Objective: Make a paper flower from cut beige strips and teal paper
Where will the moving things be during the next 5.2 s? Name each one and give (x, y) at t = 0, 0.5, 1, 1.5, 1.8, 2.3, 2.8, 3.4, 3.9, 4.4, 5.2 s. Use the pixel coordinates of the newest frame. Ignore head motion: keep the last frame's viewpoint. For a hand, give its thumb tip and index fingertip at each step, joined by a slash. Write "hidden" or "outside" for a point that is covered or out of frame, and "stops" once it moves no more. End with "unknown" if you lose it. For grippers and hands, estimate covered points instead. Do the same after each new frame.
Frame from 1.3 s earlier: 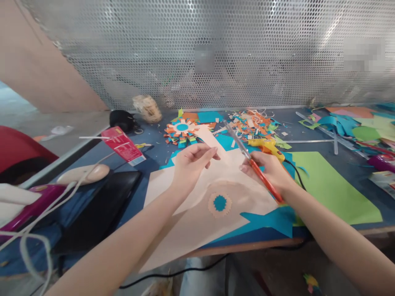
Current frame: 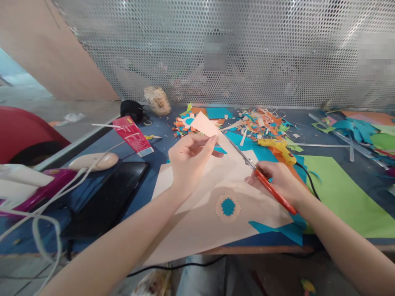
beige paper strip: (213, 132) (208, 129) (202, 128) (201, 126) (200, 126) (201, 126) (201, 123) (201, 124) (201, 123) (202, 124) (206, 127)
left hand: (217, 138)/(214, 143) (221, 140)/(212, 137) (216, 136)/(206, 131) (214, 135)/(206, 130) (213, 134)/(205, 131) (215, 135)/(206, 129) (213, 134)/(204, 131) (214, 134)/(204, 131) (213, 133)/(204, 131) (213, 134)/(204, 131) (215, 136)/(207, 136)

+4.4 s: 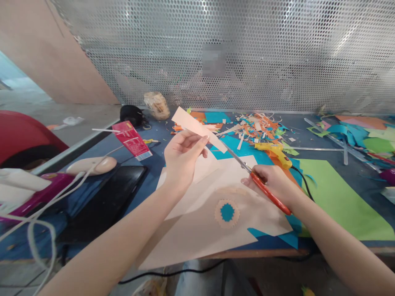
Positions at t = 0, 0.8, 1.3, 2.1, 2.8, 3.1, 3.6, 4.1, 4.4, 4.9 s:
beige paper strip: (199, 129) (203, 132) (204, 132) (208, 134) (213, 130) (213, 132) (212, 132) (216, 134) stops
left hand: (210, 139)/(202, 136) (212, 141)/(204, 141) (213, 142)/(204, 141) (216, 143)/(209, 140) (220, 147)/(214, 143) (221, 148)/(215, 145) (222, 147)/(215, 145) (225, 150)/(218, 147) (224, 150)/(219, 147) (224, 148)/(221, 150)

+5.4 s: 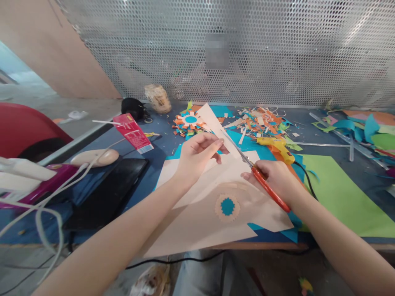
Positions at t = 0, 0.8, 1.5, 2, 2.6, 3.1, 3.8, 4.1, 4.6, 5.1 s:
beige paper strip: (217, 130) (219, 135) (222, 138) (221, 139) (223, 140) (225, 142) (227, 144) (228, 145) (229, 146) (232, 149)
left hand: (225, 141)/(222, 144) (222, 138)/(218, 145) (225, 140)/(220, 147) (218, 134)/(214, 140) (221, 137)/(217, 143) (223, 138)/(218, 146) (221, 138)/(221, 146) (222, 140)/(223, 149) (224, 141)/(225, 150) (230, 147)/(228, 156)

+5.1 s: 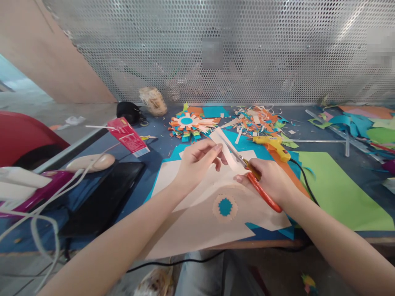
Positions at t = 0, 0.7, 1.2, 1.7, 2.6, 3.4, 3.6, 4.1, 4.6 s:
orange and yellow scissors: (248, 168) (248, 167) (261, 155) (257, 154) (251, 151) (266, 148) (248, 160) (244, 162) (245, 163)
beige paper strip: (225, 149) (230, 156) (223, 153) (239, 159) hidden (228, 134) (203, 115) (214, 117) (235, 131)
left hand: (223, 147)/(221, 156) (229, 152)/(226, 163) (220, 144)/(219, 152) (237, 175)/(237, 161) (239, 109)/(239, 112) (218, 141)/(216, 144) (202, 130)/(201, 132) (205, 137)/(206, 140) (219, 147)/(220, 151)
right hand: (234, 177)/(255, 179) (235, 176)/(254, 178) (246, 161)/(256, 168) (248, 163)/(254, 161) (245, 162)/(255, 163) (246, 158)/(252, 155) (238, 169)/(248, 168) (233, 171)/(246, 170) (234, 171)/(247, 171)

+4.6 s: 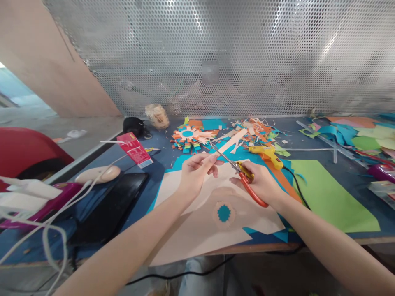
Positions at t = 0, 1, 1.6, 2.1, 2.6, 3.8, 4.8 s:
orange and yellow scissors: (241, 171) (244, 168) (248, 163) (250, 162) (245, 160) (246, 160) (246, 163)
square piece of beige paper: (195, 163) (195, 163) (200, 164) (199, 159) (194, 155) (189, 157) (193, 138)
left hand: (216, 157)/(218, 161) (223, 163)/(226, 165) (213, 172)/(210, 156) (207, 166)/(208, 151) (226, 172)/(226, 156) (218, 153)/(220, 148) (195, 143)/(186, 130)
right hand: (231, 179)/(243, 179) (234, 176)/(248, 180) (240, 169)/(251, 176) (241, 165)/(251, 173) (241, 164)/(252, 171) (240, 164)/(253, 171) (240, 168)/(253, 174)

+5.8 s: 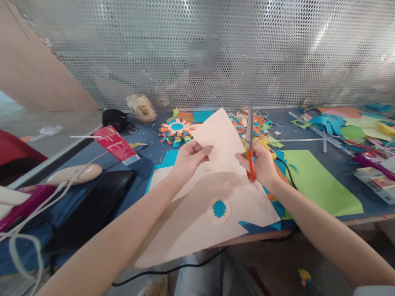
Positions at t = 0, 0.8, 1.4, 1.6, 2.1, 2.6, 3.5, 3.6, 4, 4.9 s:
orange and yellow scissors: (250, 150) (264, 142) (261, 144) (257, 147) (260, 143) (266, 142) (241, 158) (239, 158) (237, 161) (238, 161)
square piece of beige paper: (220, 141) (222, 149) (224, 153) (225, 156) (220, 133) (230, 131) (175, 86) (172, 85) (194, 100) (197, 101)
left hand: (214, 148)/(212, 140) (208, 145)/(206, 146) (216, 159)/(216, 148) (212, 153)/(210, 152) (203, 138)/(199, 136) (214, 147)/(214, 145) (175, 119)/(171, 124) (176, 121)/(172, 126) (195, 132)/(190, 132) (196, 133)/(190, 134)
right hand: (236, 156)/(242, 155) (243, 148)/(249, 147) (240, 150)/(251, 150) (237, 154)/(245, 151) (241, 152)/(248, 151) (244, 149)/(251, 152) (230, 166)/(247, 167) (229, 167)/(246, 169) (229, 172)/(238, 172) (230, 172)/(241, 174)

